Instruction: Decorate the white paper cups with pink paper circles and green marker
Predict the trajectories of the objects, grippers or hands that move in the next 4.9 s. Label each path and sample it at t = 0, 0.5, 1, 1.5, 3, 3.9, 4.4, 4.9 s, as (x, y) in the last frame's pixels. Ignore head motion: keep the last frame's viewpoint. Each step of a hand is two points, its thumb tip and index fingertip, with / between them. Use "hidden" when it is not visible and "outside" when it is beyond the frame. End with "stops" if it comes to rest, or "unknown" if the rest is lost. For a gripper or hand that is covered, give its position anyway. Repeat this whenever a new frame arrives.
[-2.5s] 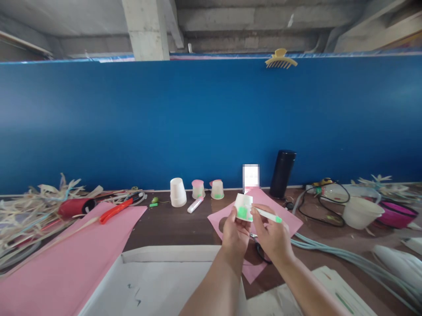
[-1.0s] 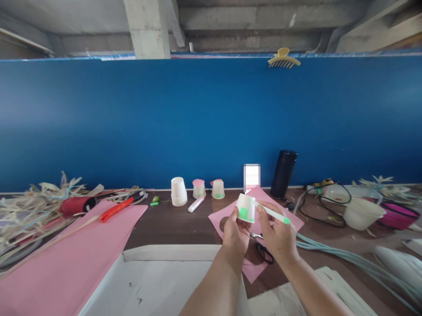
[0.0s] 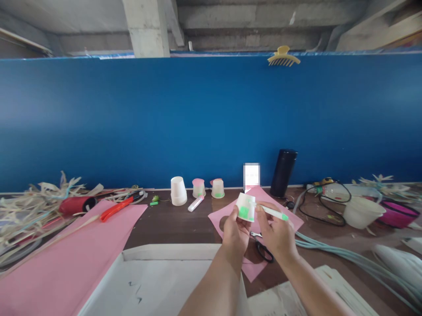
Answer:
right hand: (259, 209)/(258, 204) (257, 209)/(256, 206) (257, 210)/(256, 207) (261, 209)/(259, 203) (259, 208)/(257, 204) (259, 208)/(258, 204) (269, 207)/(267, 197) (256, 207)/(256, 206)

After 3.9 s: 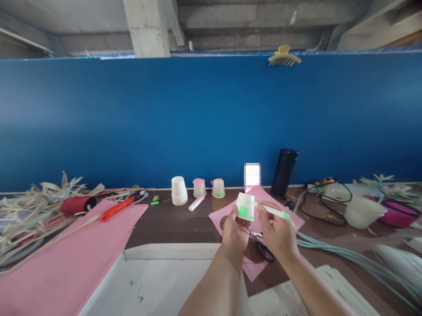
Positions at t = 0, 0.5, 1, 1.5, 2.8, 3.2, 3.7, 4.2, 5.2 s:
left hand: (236, 205)/(238, 206) (234, 204)/(236, 205) (234, 202)/(237, 203) (240, 203)/(248, 206) (236, 203)/(240, 209) (239, 203)/(241, 208) (241, 204)/(243, 209) stops
right hand: (260, 207)/(259, 204) (269, 207)/(268, 197) (256, 207)/(257, 206) (256, 210)/(257, 209) (262, 208)/(260, 202) stops

